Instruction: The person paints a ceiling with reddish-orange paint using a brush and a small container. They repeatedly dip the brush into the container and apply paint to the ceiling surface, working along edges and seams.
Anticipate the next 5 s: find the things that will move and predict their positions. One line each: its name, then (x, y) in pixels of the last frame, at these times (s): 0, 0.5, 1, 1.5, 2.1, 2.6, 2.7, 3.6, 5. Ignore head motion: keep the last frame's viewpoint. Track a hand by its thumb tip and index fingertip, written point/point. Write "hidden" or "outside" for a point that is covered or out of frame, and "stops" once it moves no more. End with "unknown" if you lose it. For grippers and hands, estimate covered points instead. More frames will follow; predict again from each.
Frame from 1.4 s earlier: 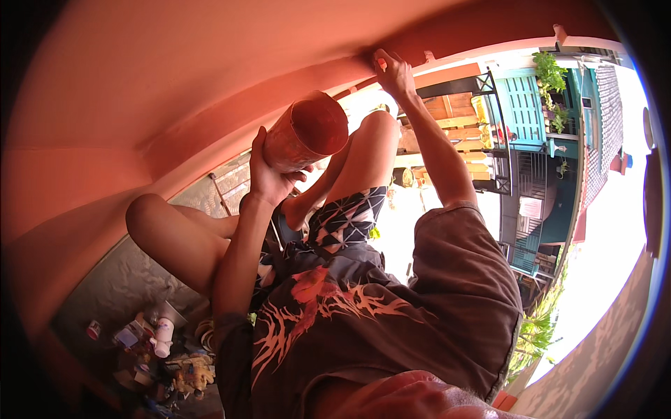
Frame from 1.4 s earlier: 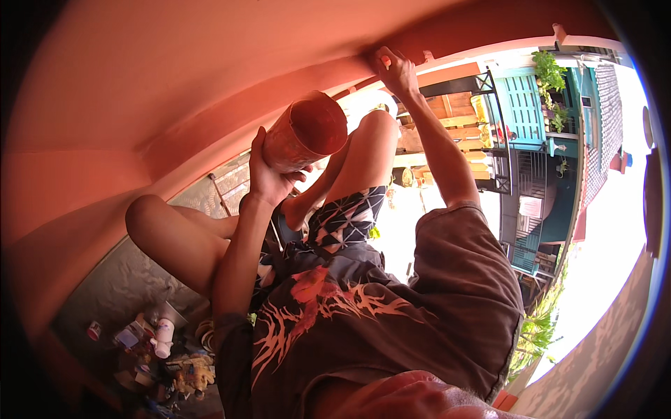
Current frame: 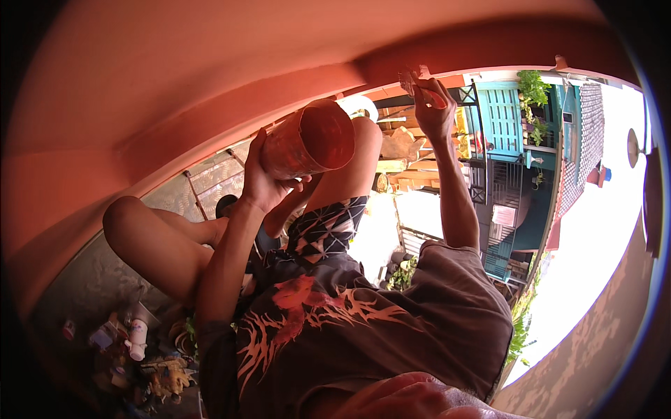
wooden-handled paintbrush: (419, 89) (426, 97) (396, 90) (437, 54) (357, 79) (388, 66) (398, 70) (482, 46) (359, 88)
right hand: (418, 84)/(416, 80) (429, 97)/(428, 99) (391, 85)/(391, 80) (429, 48)/(433, 51) (359, 78)/(356, 68) (383, 65)/(383, 59) (389, 66)/(390, 62) (476, 43)/(479, 31) (356, 89)/(357, 79)

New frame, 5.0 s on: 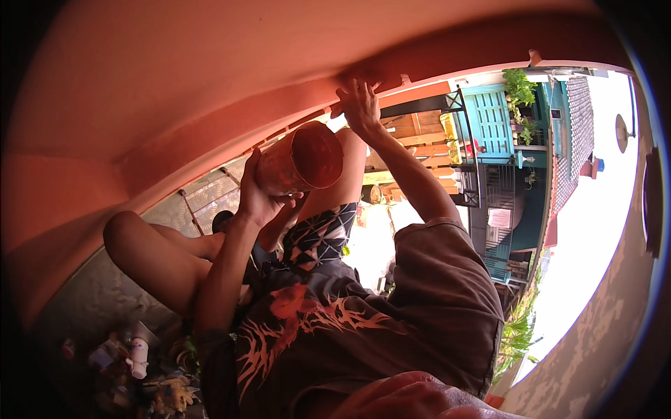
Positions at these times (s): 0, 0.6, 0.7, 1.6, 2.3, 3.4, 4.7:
small round paint container: (300, 159) (308, 160) (308, 160) (300, 154) (285, 148) (287, 148) (184, 197)
wooden-handled paintbrush: (344, 101) (392, 92) (371, 93) (527, 43) (585, 41) (553, 56) (287, 136)
left hand: (251, 148)/(292, 149) (260, 147)/(303, 154) (259, 149)/(301, 154) (251, 141)/(298, 148) (250, 137)/(285, 142) (253, 134)/(292, 145) (171, 213)/(214, 193)
right hand: (341, 101)/(342, 92) (385, 86)/(383, 78) (368, 90)/(364, 84) (523, 40)/(530, 26) (586, 35)/(577, 31) (549, 57)/(552, 49) (305, 133)/(301, 130)

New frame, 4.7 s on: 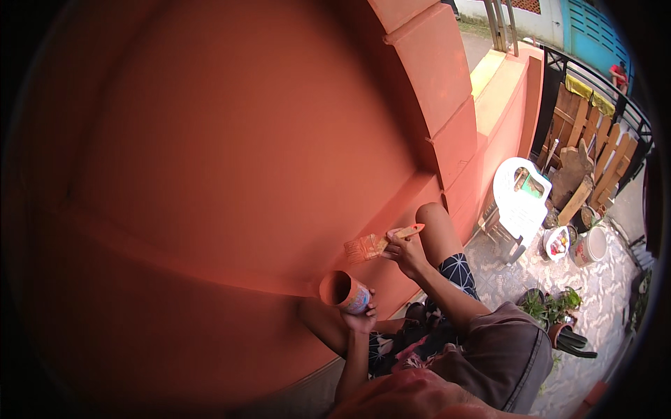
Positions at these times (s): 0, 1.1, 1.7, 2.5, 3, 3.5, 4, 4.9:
small round paint container: (345, 292) (359, 302) (365, 287) (329, 291) (308, 298) (321, 291) (313, 293) (317, 286)
wooden-handled paintbrush: (382, 242) (405, 242) (361, 258) (277, 192) (89, 133) outside (60, 197) (105, 62)
left hand: (339, 301)/(364, 288) (345, 313)/(372, 296) (342, 298)/(354, 274) (314, 304)/(328, 279) (294, 309)/(309, 284) (314, 301)/(324, 279) (305, 300)/(317, 280) (308, 293)/(326, 274)
right hand: (391, 235)/(391, 234) (418, 235)/(418, 234) (363, 250)/(367, 243) (280, 181)/(282, 176) (78, 134)/(83, 132) outside (71, 195)/(60, 202) (112, 65)/(108, 66)

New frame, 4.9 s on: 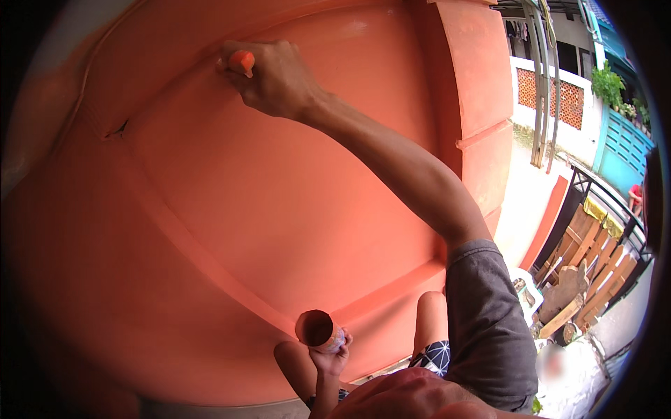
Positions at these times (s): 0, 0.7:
wooden-handled paintbrush: (237, 61) (349, 39)
right hand: (242, 68)/(238, 67) (345, 40)/(331, 28)

